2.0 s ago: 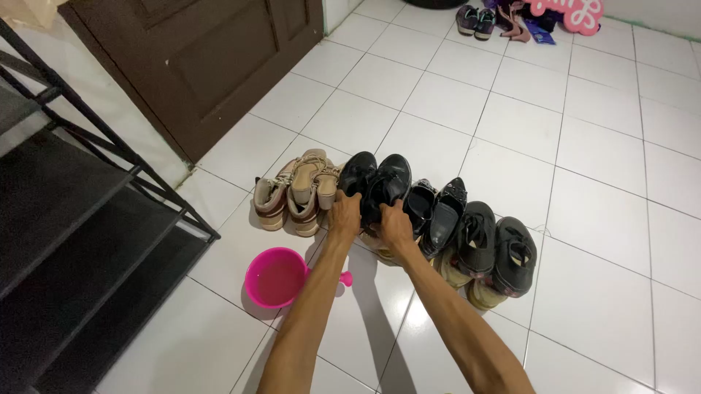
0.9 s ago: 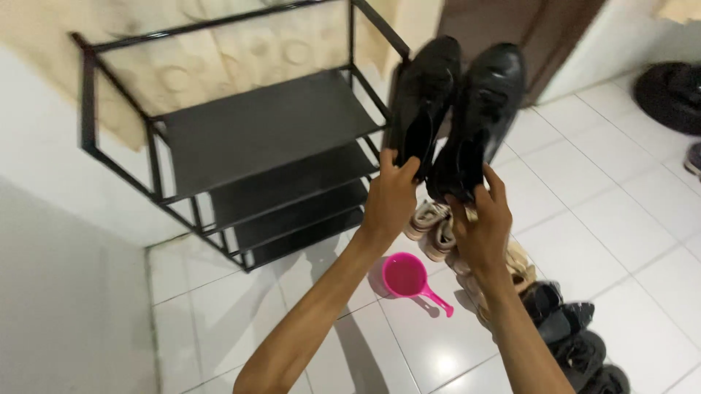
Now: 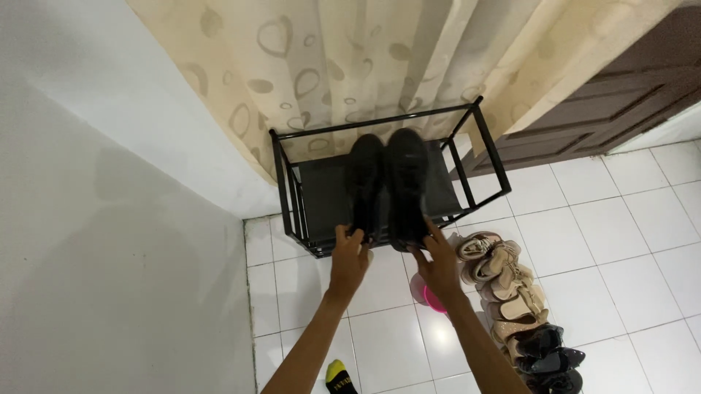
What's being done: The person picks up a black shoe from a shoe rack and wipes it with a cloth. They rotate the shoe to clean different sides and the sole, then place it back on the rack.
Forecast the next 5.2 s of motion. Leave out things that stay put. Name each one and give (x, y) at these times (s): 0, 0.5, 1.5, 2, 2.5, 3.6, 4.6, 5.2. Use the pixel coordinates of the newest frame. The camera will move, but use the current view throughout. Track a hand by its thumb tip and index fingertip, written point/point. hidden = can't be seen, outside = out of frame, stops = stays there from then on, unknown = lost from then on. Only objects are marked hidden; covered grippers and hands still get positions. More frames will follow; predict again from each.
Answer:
black lace-up shoe: (364, 184) (325, 178) hidden hidden hidden hidden hidden hidden
black lace-up shoe: (406, 188) (375, 187) (368, 186) (349, 179) (349, 168) (310, 172) (281, 150) (268, 118)
cream wiping cloth: hidden hidden (333, 274) hidden hidden (312, 167) (293, 59) (313, 35)
left hand: (366, 248)/(367, 242) (348, 239)/(350, 232) (345, 254)/(316, 225) (349, 230)/(342, 192) (329, 206)/(337, 183) (285, 182)/(285, 192) (253, 137)/(264, 143) (246, 113)/(249, 111)
right hand: (409, 245)/(418, 243) (386, 230)/(391, 223) (370, 218)/(376, 199) (369, 218)/(359, 204) (388, 172)/(360, 184) (324, 206)/(298, 173) (314, 100)/(297, 40) (323, 65)/(311, 27)

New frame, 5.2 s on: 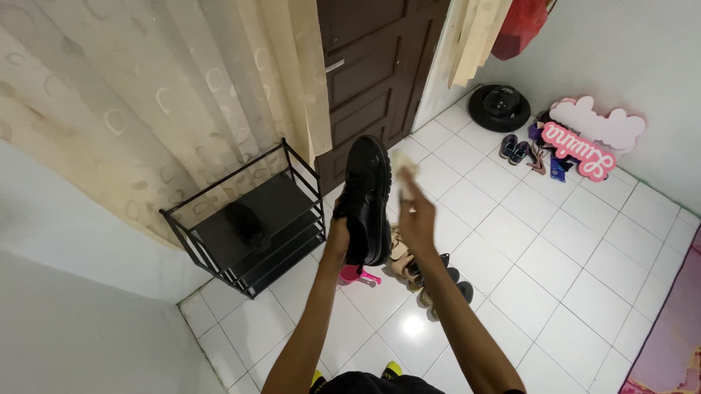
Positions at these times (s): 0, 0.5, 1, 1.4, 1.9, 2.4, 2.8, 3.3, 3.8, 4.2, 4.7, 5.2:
black lace-up shoe: (365, 201) (364, 191) (356, 186) (351, 187) (340, 178) (345, 174) (335, 179) (349, 186) (349, 186) (357, 180) (367, 182) (362, 188)
cream wiping cloth: (403, 173) (408, 198) (373, 212) (384, 160) (384, 223) (358, 224) (365, 217) (388, 147) (405, 152) (358, 183) (371, 168) (376, 160)
left hand: (357, 202)/(352, 190) (347, 202)/(353, 197) (334, 203)/(343, 196) (331, 201)/(338, 195) (321, 197)/(330, 190) (324, 191)/(337, 192) (324, 194)/(337, 193) (329, 195)/(335, 188) (334, 186)/(331, 173) (343, 198)/(335, 172) (354, 199)/(348, 166) (350, 201)/(342, 172)
right hand: (405, 190)/(403, 168) (435, 198)/(416, 207) (381, 240)/(366, 216) (395, 172)/(386, 159) (396, 231)/(385, 230) (359, 258)/(349, 235) (365, 255)/(351, 228) (393, 178)/(386, 139) (414, 158)/(413, 139) (365, 212)/(351, 193) (373, 206)/(354, 180) (389, 190)/(375, 164)

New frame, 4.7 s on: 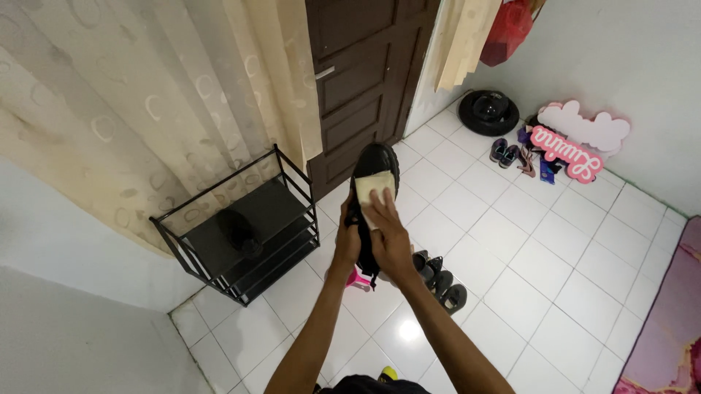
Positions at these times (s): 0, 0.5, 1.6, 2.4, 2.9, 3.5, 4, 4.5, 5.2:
black lace-up shoe: (370, 204) (366, 207) (357, 213) (372, 227) (371, 227) (365, 232) (365, 226) (364, 218) (363, 207)
cream wiping cloth: (375, 193) (379, 187) (398, 217) (410, 179) (420, 166) (369, 209) (379, 198) (374, 207) (363, 206)
left hand: (359, 218)/(354, 188) (354, 219)/(348, 192) (329, 210)/(350, 212) (341, 213)/(364, 205) (344, 212)/(365, 206) (337, 220)/(347, 209) (337, 216)/(352, 204) (341, 210)/(354, 203) (343, 210)/(350, 203)
right hand: (375, 226)/(360, 204) (390, 213)/(379, 190) (400, 213)/(398, 217) (420, 180)/(421, 164) (434, 172)/(437, 155) (383, 203)/(377, 219) (387, 213)/(378, 196) (377, 219)/(367, 206) (366, 236)/(351, 209)

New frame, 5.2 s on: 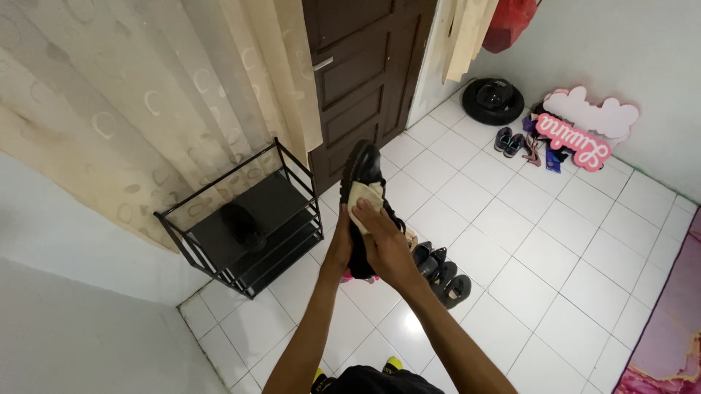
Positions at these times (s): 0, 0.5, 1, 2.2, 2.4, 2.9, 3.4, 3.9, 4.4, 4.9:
black lace-up shoe: (365, 202) (379, 218) (370, 216) (374, 224) (373, 222) (376, 222) (372, 218) (368, 210) (365, 208) (372, 216)
cream wiping cloth: (365, 201) (417, 185) (377, 198) (386, 197) (385, 198) (386, 190) (381, 190) (379, 206) (384, 197) (382, 198)
right hand: (368, 232)/(352, 205) (421, 199)/(414, 177) (373, 222)/(365, 200) (382, 207)/(373, 193) (387, 210)/(374, 192) (400, 206)/(375, 192) (383, 209)/(368, 190) (382, 224)/(370, 210) (379, 210)/(374, 193) (384, 216)/(366, 195)

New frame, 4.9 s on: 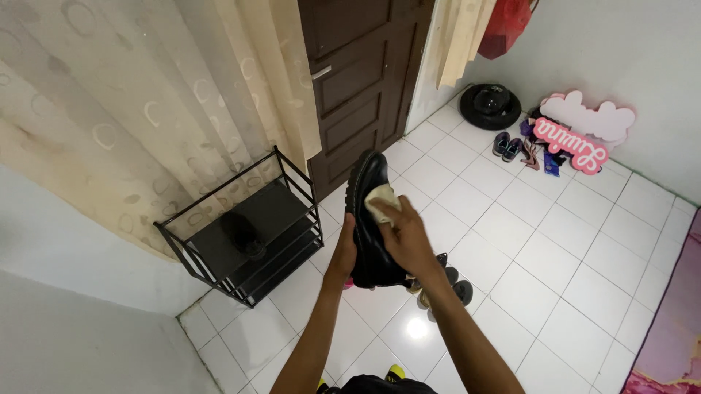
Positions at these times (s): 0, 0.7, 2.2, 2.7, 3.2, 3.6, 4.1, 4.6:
black lace-up shoe: (371, 221) (361, 205) (364, 206) (377, 231) (379, 222) (384, 232) (392, 240) (382, 235)
cream wiping cloth: (381, 202) (369, 229) (379, 232) (374, 174) (374, 198) (389, 182) (409, 171) (375, 211)
left hand: (350, 218)/(356, 207) (343, 202)/(338, 181) (342, 206)/(346, 186) (361, 220)/(361, 197) (364, 221)/(363, 202) (373, 228)/(370, 203) (381, 248)/(379, 224) (377, 251)/(373, 227)
right hand: (384, 220)/(366, 199) (369, 248)/(359, 231) (378, 251)/(368, 241) (372, 190)/(361, 177) (370, 214)/(360, 198) (386, 196)/(377, 183) (403, 167)/(402, 176) (371, 227)/(364, 211)

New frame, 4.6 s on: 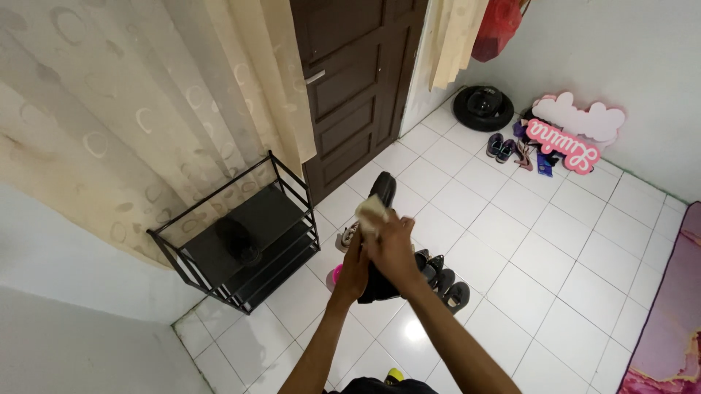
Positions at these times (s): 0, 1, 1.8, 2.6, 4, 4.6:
black lace-up shoe: (379, 238) (383, 230) (363, 204) (339, 190) (339, 204) (337, 203)
cream wiping cloth: (371, 213) (395, 176) (373, 226) (368, 216) (379, 228) (401, 222)
left hand: (374, 253)/(370, 230) (367, 228)/(362, 206) (350, 200)/(345, 184) (333, 194)/(325, 192) (370, 211)/(328, 209) (372, 215)/(331, 208)
right hand: (368, 230)/(361, 214) (388, 175)/(381, 178) (372, 244)/(361, 229) (370, 236)/(355, 216) (380, 239)/(369, 224) (400, 239)/(390, 221)

